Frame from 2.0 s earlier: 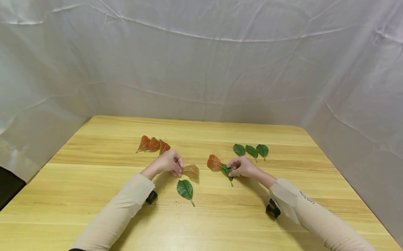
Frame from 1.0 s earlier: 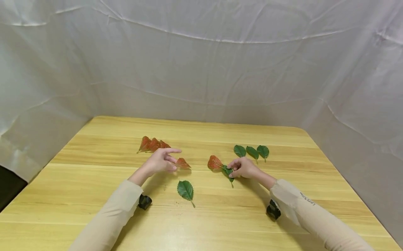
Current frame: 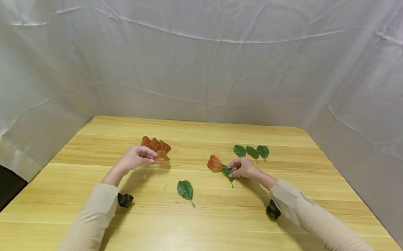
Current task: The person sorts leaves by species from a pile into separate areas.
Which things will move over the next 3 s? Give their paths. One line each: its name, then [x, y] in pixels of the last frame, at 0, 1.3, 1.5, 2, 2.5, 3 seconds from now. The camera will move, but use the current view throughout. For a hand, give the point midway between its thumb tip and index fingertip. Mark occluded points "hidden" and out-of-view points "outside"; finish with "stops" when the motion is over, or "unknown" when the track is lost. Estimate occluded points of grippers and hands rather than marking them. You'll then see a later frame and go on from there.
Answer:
red leaf: [161, 158] [136, 158] [134, 159] [132, 160] [133, 161] hidden
left hand: [156, 158] [131, 159] [130, 160] [128, 157] [136, 151] unknown

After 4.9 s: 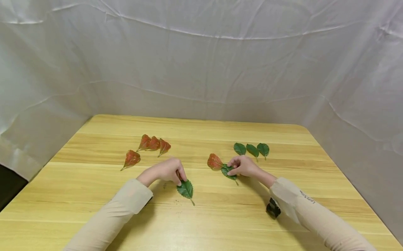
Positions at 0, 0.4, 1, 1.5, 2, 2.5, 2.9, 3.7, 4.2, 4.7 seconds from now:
narrow green leaf: [229, 172] [230, 172] [234, 173] [243, 170] [248, 170] stops
right hand: [229, 170] [230, 170] [235, 168] [245, 166] [250, 168] [253, 171] [253, 171] [246, 168] [235, 173] [223, 179]

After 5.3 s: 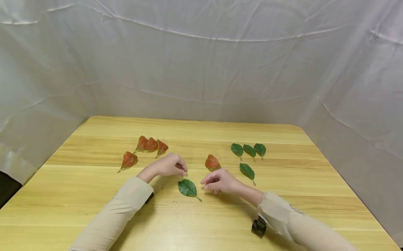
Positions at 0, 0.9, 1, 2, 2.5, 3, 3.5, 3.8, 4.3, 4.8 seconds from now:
red leaf: [212, 163] [212, 163] [212, 163] [212, 163] [212, 163] [213, 164] [211, 161] [209, 157] [207, 155] [201, 149]
left hand: [187, 174] [193, 169] [195, 168] [206, 155] [209, 158] [208, 165] [208, 163] [208, 160] [208, 154] [201, 150]
right hand: [205, 186] [197, 195] stops

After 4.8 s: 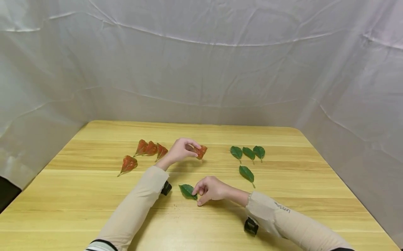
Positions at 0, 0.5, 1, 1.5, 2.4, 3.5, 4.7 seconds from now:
red leaf: [200, 152] [195, 154] [184, 152] [174, 153] [154, 158] [143, 164] [143, 164]
left hand: [201, 153] [194, 154] [184, 152] [174, 151] [155, 154] [147, 157] [154, 155]

